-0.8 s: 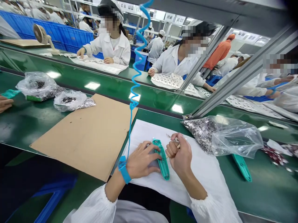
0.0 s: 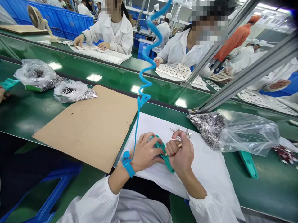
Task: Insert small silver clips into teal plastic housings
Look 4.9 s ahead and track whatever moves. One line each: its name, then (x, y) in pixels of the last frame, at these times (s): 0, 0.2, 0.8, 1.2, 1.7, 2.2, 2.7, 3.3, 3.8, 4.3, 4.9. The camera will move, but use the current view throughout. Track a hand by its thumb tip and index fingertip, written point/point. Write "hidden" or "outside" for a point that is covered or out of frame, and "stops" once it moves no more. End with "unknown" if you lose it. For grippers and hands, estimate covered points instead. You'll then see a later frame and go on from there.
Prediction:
teal plastic housing: (163, 154) (162, 153) (163, 154) (163, 153) (163, 153) (165, 156) (164, 155) (165, 156) (165, 156) (165, 155) (180, 159)
thin wooden stick tool: (179, 146) (176, 147) (177, 146) (178, 147) (179, 148) (200, 171) (191, 169) (197, 171) hidden hidden hidden
left hand: (166, 162)/(162, 154) (165, 161)/(162, 154) (166, 162)/(162, 154) (165, 159)/(162, 154) (165, 162)/(162, 156) (167, 167)/(162, 159) (167, 167)/(163, 158) (167, 167)/(163, 158) (167, 167)/(163, 158) (161, 158)/(166, 154) (166, 164)/(174, 142)
right hand: (182, 131)/(175, 140) (183, 132)/(174, 141) (182, 131)/(173, 140) (179, 133)/(171, 142) (189, 135)/(175, 142) (211, 158)/(195, 163) (200, 155)/(186, 161) (207, 157)/(193, 162) (189, 158)/(177, 163) (165, 158)/(168, 151) (184, 168)/(185, 162)

